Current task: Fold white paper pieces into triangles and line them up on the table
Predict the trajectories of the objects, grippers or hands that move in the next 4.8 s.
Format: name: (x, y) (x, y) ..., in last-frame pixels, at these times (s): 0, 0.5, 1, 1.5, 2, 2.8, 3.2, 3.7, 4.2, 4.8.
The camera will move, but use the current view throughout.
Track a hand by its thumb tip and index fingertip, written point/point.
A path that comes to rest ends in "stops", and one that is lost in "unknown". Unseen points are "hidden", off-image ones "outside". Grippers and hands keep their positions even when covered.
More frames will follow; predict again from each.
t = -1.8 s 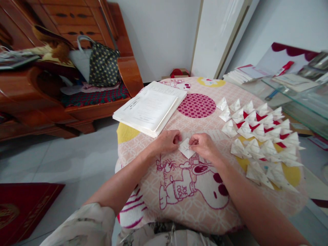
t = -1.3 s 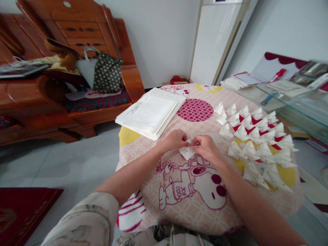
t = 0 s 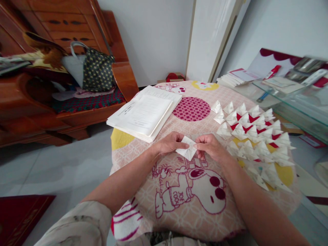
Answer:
folded white paper piece: (188, 148) (187, 146) (190, 146) (194, 141) (191, 149) (184, 151) (184, 155) (186, 149) stops
left hand: (191, 149)/(191, 149) (191, 146)/(190, 146) (190, 147)/(190, 148) (183, 144)/(182, 144) (189, 143)/(193, 138) (178, 147)/(181, 150) (181, 157)/(183, 157) (179, 152)/(179, 156) (180, 150)/(178, 152) (180, 150)/(176, 152)
right hand: (194, 148)/(197, 150) (192, 143)/(192, 147) (190, 143)/(193, 147) (196, 139)/(198, 141) (191, 146)/(194, 149) (191, 154)/(189, 158) (190, 158)/(188, 160) (191, 153)/(195, 160) (193, 150)/(195, 155) (193, 149)/(194, 153)

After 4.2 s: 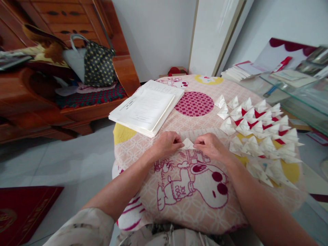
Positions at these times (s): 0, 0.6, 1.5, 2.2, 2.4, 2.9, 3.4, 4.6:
left hand: (182, 145)/(179, 147) (182, 145)/(178, 147) (181, 144)/(186, 141) (179, 145)/(192, 147) (181, 144)/(191, 147) (180, 144)/(189, 138) (182, 147)/(188, 132) (188, 139)/(180, 145)
right hand: (195, 145)/(197, 151) (195, 145)/(197, 149) (195, 145)/(196, 147) (196, 147)/(197, 147) (203, 147)/(201, 148) (190, 145)/(191, 145) (189, 147)/(189, 147) (203, 139)/(202, 145)

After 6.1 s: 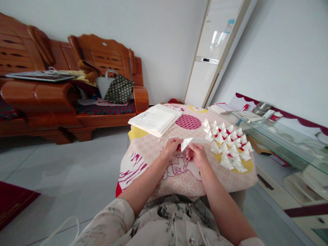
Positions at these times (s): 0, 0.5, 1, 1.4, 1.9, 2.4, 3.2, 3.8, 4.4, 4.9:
folded white paper piece: (186, 143) (186, 143) (188, 145) (188, 146) (186, 149) (185, 148) (185, 150) (184, 148) stops
left hand: (184, 139)/(181, 145) (185, 140)/(183, 144) (186, 140)/(184, 148) (188, 140)/(188, 150) (187, 144)/(188, 148) (186, 145)/(187, 147) (188, 144)/(186, 150) (185, 142)/(181, 149) stops
right hand: (189, 144)/(187, 149) (189, 144)/(188, 149) (187, 147)/(187, 149) (190, 148)/(189, 152) (190, 148)/(188, 146) (190, 147)/(189, 142) (188, 147)/(189, 152) (184, 149)/(186, 155) stops

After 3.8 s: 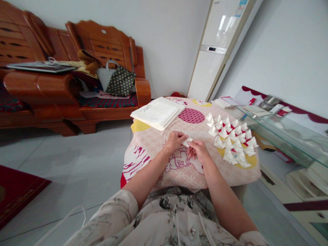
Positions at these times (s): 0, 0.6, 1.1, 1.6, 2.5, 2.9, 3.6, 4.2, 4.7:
left hand: (188, 136)/(184, 142) (189, 138)/(186, 143) (189, 135)/(185, 141) (189, 135)/(185, 143) (184, 137)/(187, 137) (184, 144)/(188, 146) (183, 142)/(185, 146) stops

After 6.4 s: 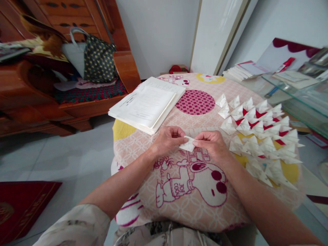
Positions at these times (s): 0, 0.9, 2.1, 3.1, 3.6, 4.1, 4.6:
folded white paper piece: (188, 144) (193, 143) (194, 137) (183, 147) (185, 145) stops
left hand: (189, 141)/(184, 140) (193, 143)/(188, 145) (190, 131)/(187, 140) (182, 143)/(181, 143) (182, 152)/(184, 153) (182, 147)/(181, 150) (181, 143)/(178, 149)
right hand: (192, 143)/(194, 144) (193, 138)/(196, 143) (195, 137)/(197, 145) (187, 151)/(187, 156) (187, 149)/(185, 154) (190, 146)/(188, 150) (189, 144)/(191, 147)

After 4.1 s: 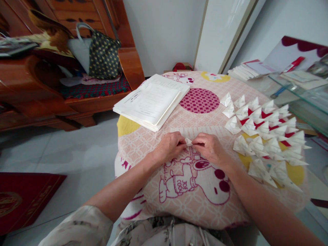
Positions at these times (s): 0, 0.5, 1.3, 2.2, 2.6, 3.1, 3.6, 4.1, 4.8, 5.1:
folded white paper piece: (188, 142) (188, 142) (187, 142) (189, 137) (189, 138) (189, 138) (191, 139) (196, 136) stops
left hand: (185, 145)/(184, 148) (184, 141)/(181, 146) (183, 141)/(181, 141) (189, 136)/(182, 139) (190, 136)/(183, 139) (190, 136)/(183, 139) (192, 138)/(185, 140) (192, 144)/(191, 147) (193, 142)/(191, 146) (194, 140)/(190, 143)
right hand: (193, 144)/(191, 148) (192, 142)/(194, 146) (192, 141)/(194, 144) (198, 134)/(197, 143) (196, 134)/(196, 143) (196, 134)/(195, 141) (190, 141)/(191, 146) (196, 139)/(197, 143) stops

